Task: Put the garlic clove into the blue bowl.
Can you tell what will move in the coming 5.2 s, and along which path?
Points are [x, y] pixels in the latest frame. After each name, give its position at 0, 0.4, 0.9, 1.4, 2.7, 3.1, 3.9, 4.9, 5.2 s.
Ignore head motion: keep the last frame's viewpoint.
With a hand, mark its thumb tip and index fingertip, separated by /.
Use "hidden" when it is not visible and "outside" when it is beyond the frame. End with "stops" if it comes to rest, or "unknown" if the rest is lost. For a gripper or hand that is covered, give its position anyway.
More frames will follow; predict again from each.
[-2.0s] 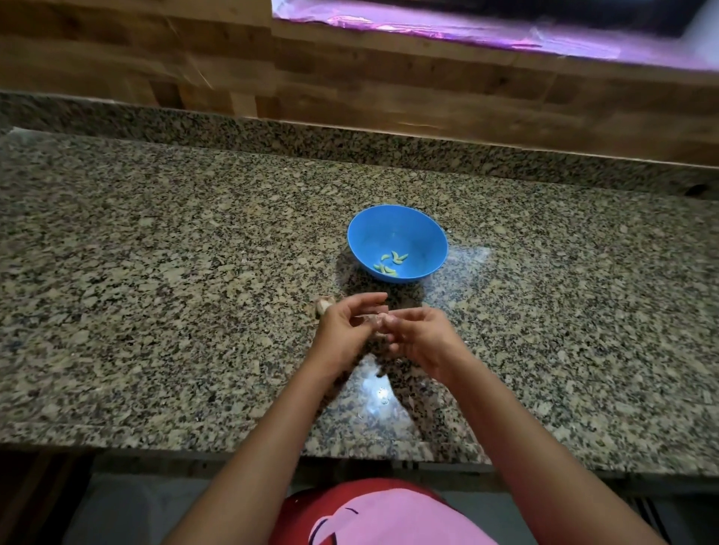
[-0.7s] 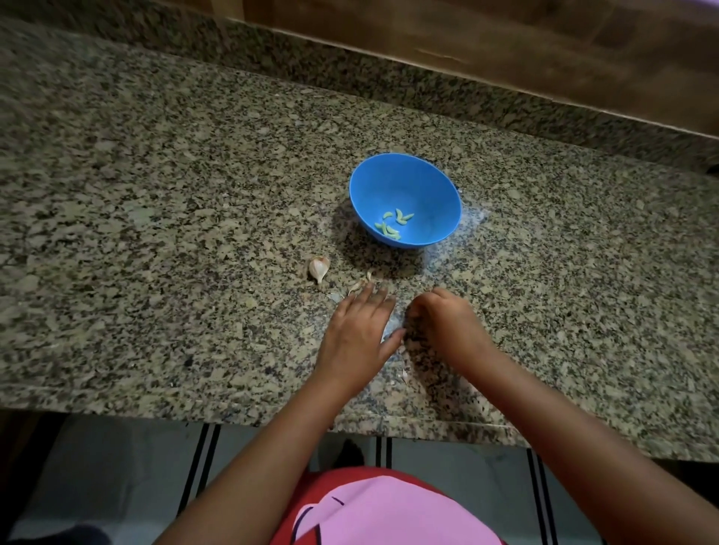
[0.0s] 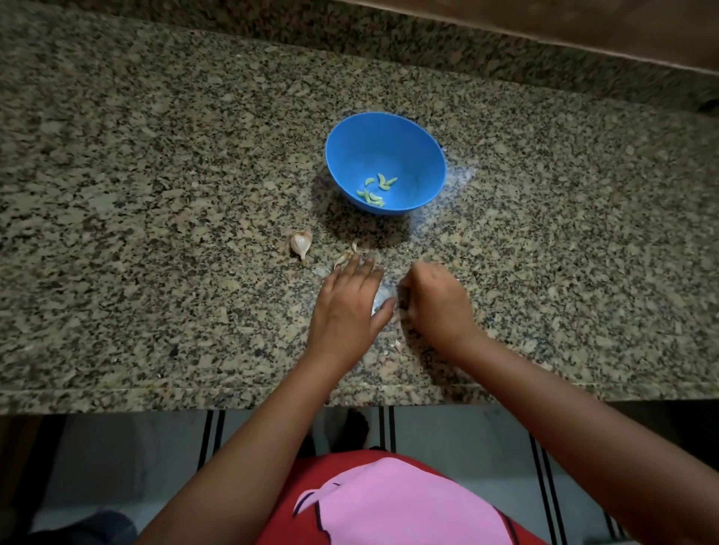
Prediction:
small garlic clove: hidden [396, 298] [398, 290] [400, 283] [420, 262] [425, 275] [433, 271] [420, 281] [412, 277]
left hand: [392, 298]/[378, 276] [382, 300]/[386, 289] [398, 308]/[383, 261] [396, 296]/[386, 270] [405, 271]/[407, 275] [407, 274]/[412, 267] [395, 268]/[393, 279] [415, 277]/[418, 276] [403, 268]/[408, 277]
right hand: [409, 285]/[410, 289] [393, 301]/[400, 297] [399, 304]/[403, 301] [402, 283]/[401, 285] [420, 269]/[415, 261] [424, 277]/[420, 272] [434, 272]/[436, 269] [417, 282]/[419, 272] [413, 280]/[410, 275]

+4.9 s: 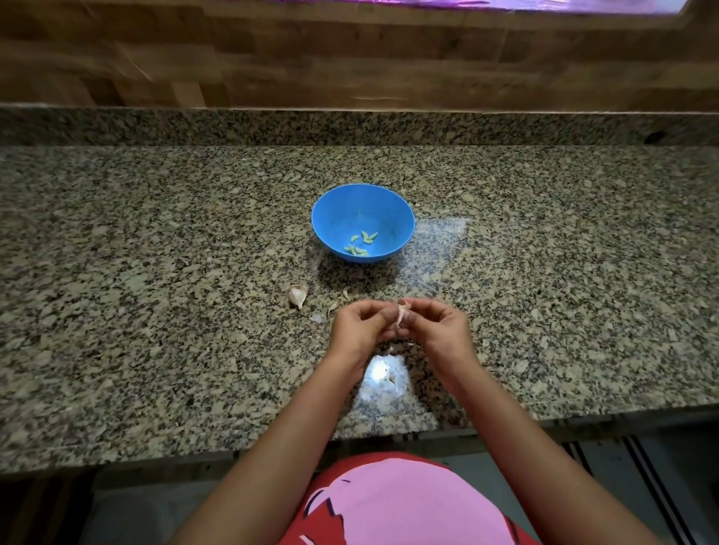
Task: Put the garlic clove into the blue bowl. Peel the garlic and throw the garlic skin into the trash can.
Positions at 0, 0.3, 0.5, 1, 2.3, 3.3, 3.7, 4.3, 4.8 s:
small garlic clove: [401, 314] [394, 311] [402, 312] [409, 321] [373, 232] stops
papery garlic skin bits: hidden hidden hidden hidden [347, 321] [231, 397] outside outside hidden
left hand: [397, 311]/[399, 310] [386, 305]/[391, 312] [391, 302]/[393, 312] [376, 299]/[377, 303] [340, 323]/[342, 313] [229, 401]/[221, 399] outside outside outside
right hand: [398, 315]/[399, 305] [395, 314]/[392, 310] [399, 314]/[391, 305] [403, 323]/[404, 312] [354, 346]/[377, 300] [272, 401]/[262, 399] outside outside outside

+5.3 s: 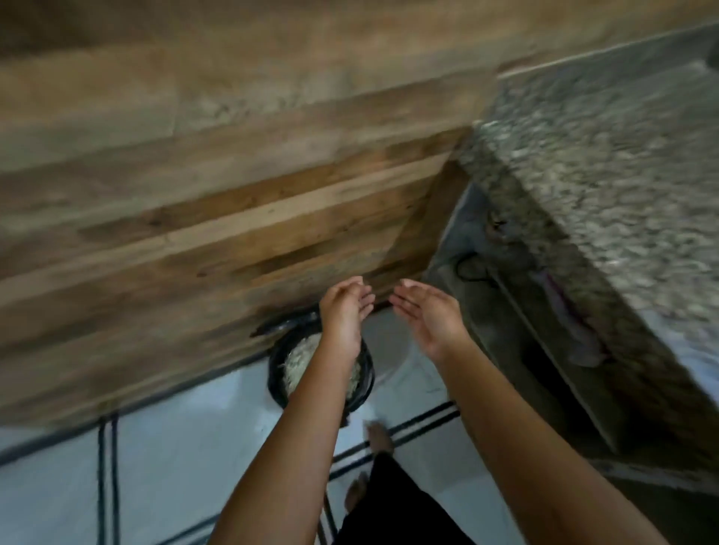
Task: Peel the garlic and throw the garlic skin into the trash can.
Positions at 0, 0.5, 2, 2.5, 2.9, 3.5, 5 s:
left hand: [358, 286]/[364, 279] outside outside outside outside outside outside
right hand: [401, 288]/[398, 283] outside outside outside outside outside outside

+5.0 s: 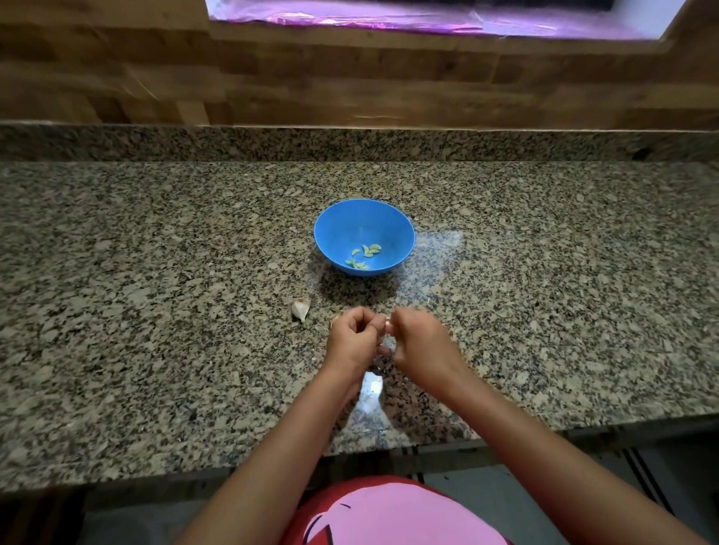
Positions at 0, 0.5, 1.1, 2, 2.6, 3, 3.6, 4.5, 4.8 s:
small garlic clove: [388, 325] [389, 323] [392, 312] [386, 318] [387, 324] [384, 321] [392, 311] [402, 300] [402, 300]
papery garlic skin bits: hidden hidden hidden hidden hidden hidden [378, 320] [371, 324] [364, 333]
left hand: [380, 317]/[383, 327] [382, 318]/[385, 319] [378, 308]/[386, 312] [376, 314]/[382, 316] [376, 325]/[381, 326] [378, 324]/[382, 319] [375, 325]/[377, 321] [363, 327]/[368, 318] [357, 334]/[363, 325]
right hand: [390, 332]/[390, 336] [388, 324]/[387, 335] [394, 312]/[393, 323] [396, 319]/[396, 329] [392, 323]/[391, 332] [388, 329]/[382, 334] [395, 332]/[400, 347] [402, 307]/[406, 292] [379, 358]/[384, 329]

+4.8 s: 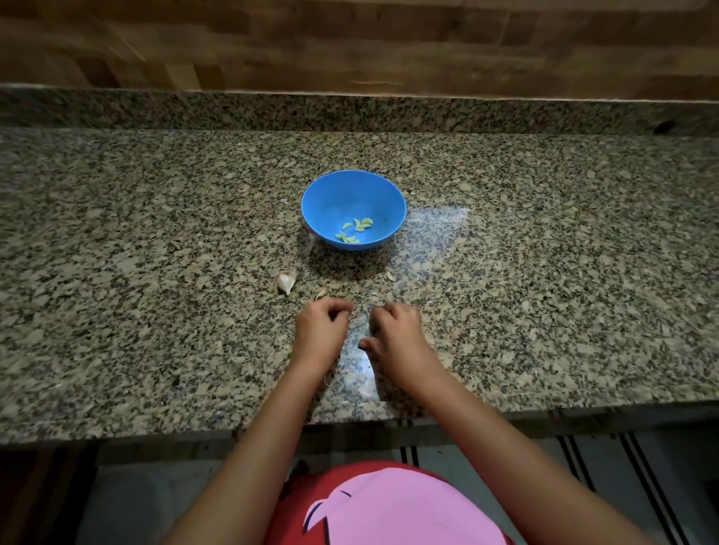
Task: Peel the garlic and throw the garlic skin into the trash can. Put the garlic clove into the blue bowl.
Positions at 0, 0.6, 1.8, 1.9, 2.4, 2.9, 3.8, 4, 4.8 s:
papery garlic skin bits: [349, 308] [313, 343] hidden hidden hidden hidden hidden hidden hidden
left hand: [341, 309]/[349, 300] [309, 347]/[314, 332] outside outside outside outside [322, 261]/[327, 269] [334, 257]/[341, 264] [324, 281]/[320, 273]
right hand: [362, 332]/[370, 304] [343, 351]/[335, 350] outside outside outside outside [380, 272]/[383, 275] [391, 280]/[392, 280] [366, 236]/[363, 239]

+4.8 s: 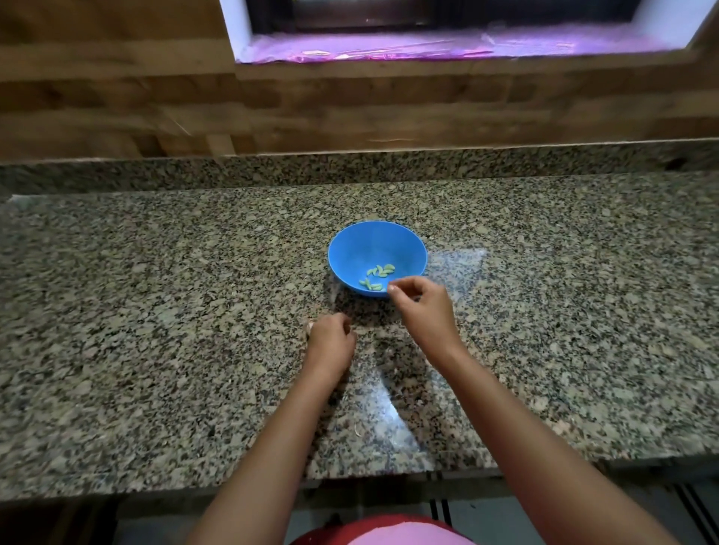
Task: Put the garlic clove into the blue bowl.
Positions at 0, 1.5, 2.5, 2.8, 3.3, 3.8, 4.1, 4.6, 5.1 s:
small garlic clove: hidden hidden [394, 322] [404, 331] [396, 333] [399, 337] [408, 329] [391, 333] [396, 334]
left hand: [350, 328]/[346, 319] [380, 343]/[382, 328] [386, 318]/[390, 324] [383, 345]/[386, 348] [393, 331]/[395, 331] [397, 332]/[397, 335] [381, 330]/[379, 337] [386, 329]/[389, 335] [391, 328]/[392, 333]
right hand: [391, 285]/[388, 287] [408, 342]/[407, 342] [393, 327]/[393, 324] [404, 330]/[401, 325] [396, 331]/[393, 332] [395, 339]/[390, 332] [408, 329]/[408, 324] [391, 340]/[396, 340] [394, 337]/[387, 331]

